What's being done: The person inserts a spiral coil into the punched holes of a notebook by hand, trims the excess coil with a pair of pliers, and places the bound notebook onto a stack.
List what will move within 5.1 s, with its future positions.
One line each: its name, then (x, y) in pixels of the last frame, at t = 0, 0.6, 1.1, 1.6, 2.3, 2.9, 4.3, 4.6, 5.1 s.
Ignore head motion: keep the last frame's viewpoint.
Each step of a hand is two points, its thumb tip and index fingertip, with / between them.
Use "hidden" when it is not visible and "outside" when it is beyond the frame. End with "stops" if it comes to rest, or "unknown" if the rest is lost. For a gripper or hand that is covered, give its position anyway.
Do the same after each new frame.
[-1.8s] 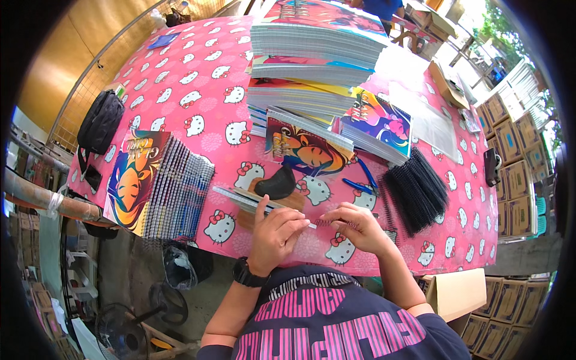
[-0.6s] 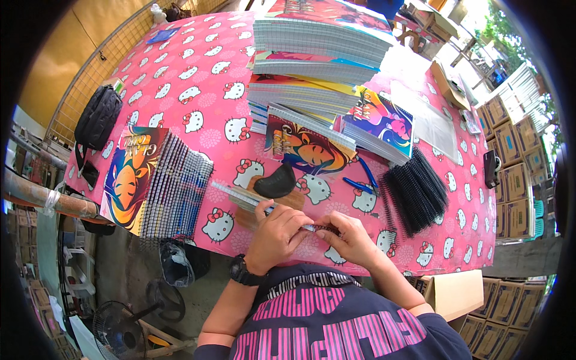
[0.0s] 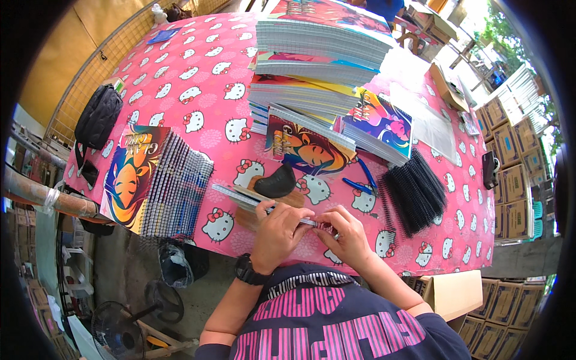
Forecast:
notebook with colorful girl cover: (250, 200) (251, 200) (252, 200) (250, 200) (248, 200) (252, 205) (265, 207) (264, 206) (273, 206)
curved black rubber pad: (276, 183) (276, 183) (276, 183) (276, 183) (276, 183) (293, 197) (292, 210) (290, 191) (285, 189)
black spiral coil: (326, 228) (327, 230) (325, 229) (322, 228) (335, 235) (334, 233) (336, 237) (303, 218) (313, 218)
left hand: (309, 227)/(308, 217) (309, 231)/(311, 225) (303, 229)/(308, 215) (301, 227)/(303, 217) (310, 232)/(309, 219) (315, 228)/(313, 218) (290, 226)/(273, 187) (262, 206)/(213, 178) (243, 198)/(229, 179)
right hand: (317, 232)/(318, 217) (314, 233)/(319, 225) (313, 233)/(317, 221) (313, 232)/(315, 220) (316, 189)/(317, 179) (309, 202)/(300, 200) (309, 225)/(301, 202) (303, 207)/(299, 188) (294, 192)/(293, 180)

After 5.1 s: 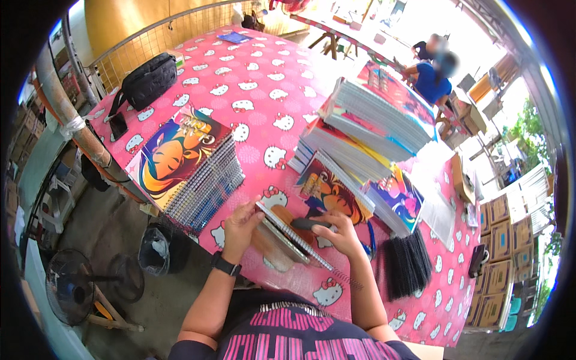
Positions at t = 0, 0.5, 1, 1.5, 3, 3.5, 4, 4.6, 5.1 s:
notebook with colorful girl cover: (288, 236) (291, 237) (290, 237) (294, 239) (173, 148) (164, 152) (174, 150) stops
curved black rubber pad: (311, 224) (305, 219) (289, 212) (265, 204) stops
black spiral coil: (320, 257) (306, 243) (302, 241) (299, 225) hidden hidden hidden hidden hidden
left hand: (264, 219)/(259, 197) (263, 210)/(263, 195) (263, 210)/(263, 197) (294, 226)/(286, 211) (131, 158)/(136, 149) (117, 165)/(126, 156) (112, 164)/(118, 153) (341, 207)/(352, 193) (330, 200)/(346, 190)
right hand: (313, 230)/(313, 220) (313, 224)/(306, 219) (299, 220)/(290, 210) (296, 229)/(303, 210) (360, 213)/(371, 205) (241, 142)/(238, 131) (228, 145)/(233, 132) (354, 208)/(361, 206) (354, 216)/(368, 209)

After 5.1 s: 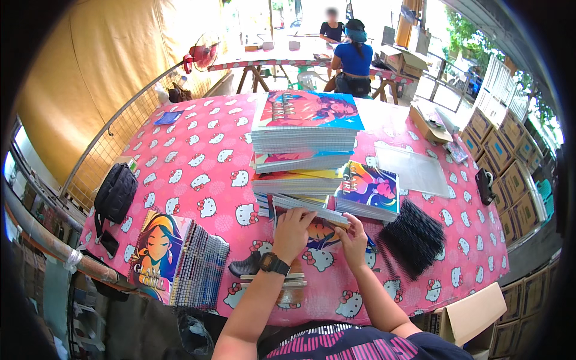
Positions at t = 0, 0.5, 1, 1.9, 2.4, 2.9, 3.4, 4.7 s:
notebook with colorful girl cover: (313, 224) (315, 229) (321, 239) (280, 285) (287, 280) (273, 280) (274, 279) (267, 273)
black spiral coil: hidden hidden hidden hidden hidden hidden (377, 260) (340, 283)
left hand: (305, 228)/(314, 212) (309, 231)/(320, 212) (320, 238)/(325, 226) (278, 288)/(275, 282) (283, 290)/(283, 272) (237, 268)/(234, 259) (240, 258)/(244, 259) (311, 288)/(313, 278)
right hand: (336, 228)/(345, 215) (341, 227)/(346, 222) (352, 242)/(354, 238) (306, 282)/(303, 274) (316, 282)/(312, 268) (303, 268)/(298, 266) (374, 253)/(382, 243) (331, 285)/(322, 275)

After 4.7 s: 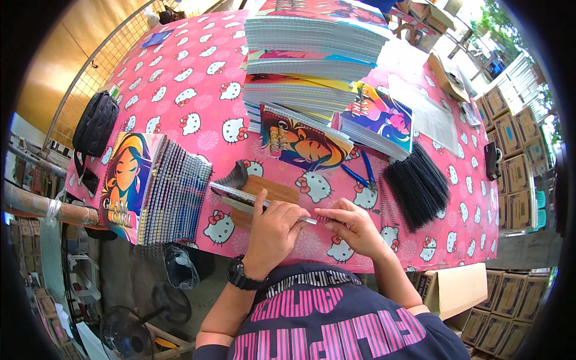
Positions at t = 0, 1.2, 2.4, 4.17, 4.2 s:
curved black rubber pad: (233, 177) (230, 177) (282, 194) (299, 199) (297, 194)
black spiral coil: (338, 223) (331, 235) (319, 229) (328, 224) (323, 221)
left hand: (304, 225)/(307, 213) (310, 231)/(307, 223) (277, 217)/(269, 198) (273, 205)/(213, 185) (273, 205)/(211, 187)
right hand: (328, 225)/(318, 210) (242, 189)/(235, 179) (297, 200)/(287, 194) (306, 197)/(297, 190) (302, 198)/(294, 191)

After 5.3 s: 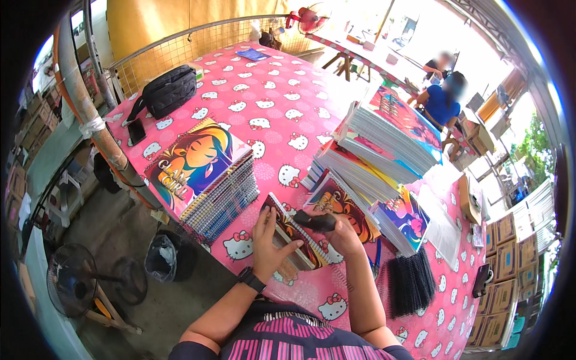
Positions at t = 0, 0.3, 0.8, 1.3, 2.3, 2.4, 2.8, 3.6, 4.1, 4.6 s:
notebook with colorful girl cover: (292, 235) (294, 234) (294, 232) (293, 232) (310, 249) (311, 246) (314, 243) (198, 161) (203, 163) (197, 160)
curved black rubber pad: (315, 220) (299, 213) (296, 199) (283, 205) (302, 219) stops
black spiral coil: (300, 230) (301, 228) (301, 227) (298, 230) (316, 241) (316, 240) (311, 232) hidden hidden hidden
left hand: (300, 243)/(271, 209) (301, 242)/(273, 209) (300, 242)/(273, 210) (290, 231)/(267, 200) (311, 242)/(315, 235) (310, 243)/(313, 235) (307, 238)/(308, 226) (146, 158)/(146, 152) (147, 156)/(160, 152) (164, 221)/(143, 197)
right hand: (318, 225)/(309, 217) (303, 218)/(301, 209) (303, 197)/(295, 198) (288, 207)/(286, 204) (314, 244)/(319, 227) (315, 245)/(319, 228) (314, 240)/(313, 221) (247, 138)/(248, 135) (253, 139)/(253, 132) (365, 233)/(371, 232)

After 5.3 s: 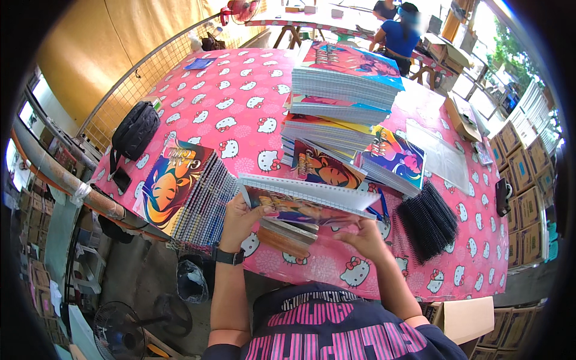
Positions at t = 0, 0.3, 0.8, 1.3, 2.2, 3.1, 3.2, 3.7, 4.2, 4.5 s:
notebook with colorful girl cover: (306, 203) (300, 227) (292, 222) (298, 226) (276, 215) (272, 218) (273, 220) (280, 220) (283, 219) (283, 216)
curved black rubber pad: (289, 197) (289, 197) (289, 197) (289, 197) (289, 197) (289, 203) (310, 201) (330, 216) (323, 218) (311, 218)
black spiral coil: hidden hidden (401, 234) (394, 233) (351, 233) (347, 246) (346, 248) (342, 241) (340, 244) (328, 241)
left hand: (268, 207)/(266, 194) (267, 216)/(266, 205) (251, 200)/(254, 197) (296, 224)/(272, 197) (323, 237)/(327, 229) (326, 242)/(323, 234) (327, 241)/(325, 233) (302, 232)/(245, 203) (287, 220)/(243, 196) (285, 215)/(247, 196)
right hand: (334, 233)/(338, 216) (328, 248)/(327, 238) (316, 234)/(316, 220) (396, 228)/(401, 222) (342, 239)/(339, 232) (289, 210)/(291, 195) (316, 198)/(304, 201) (340, 233)/(330, 216) (340, 232)/(328, 217) (328, 229)/(318, 216)

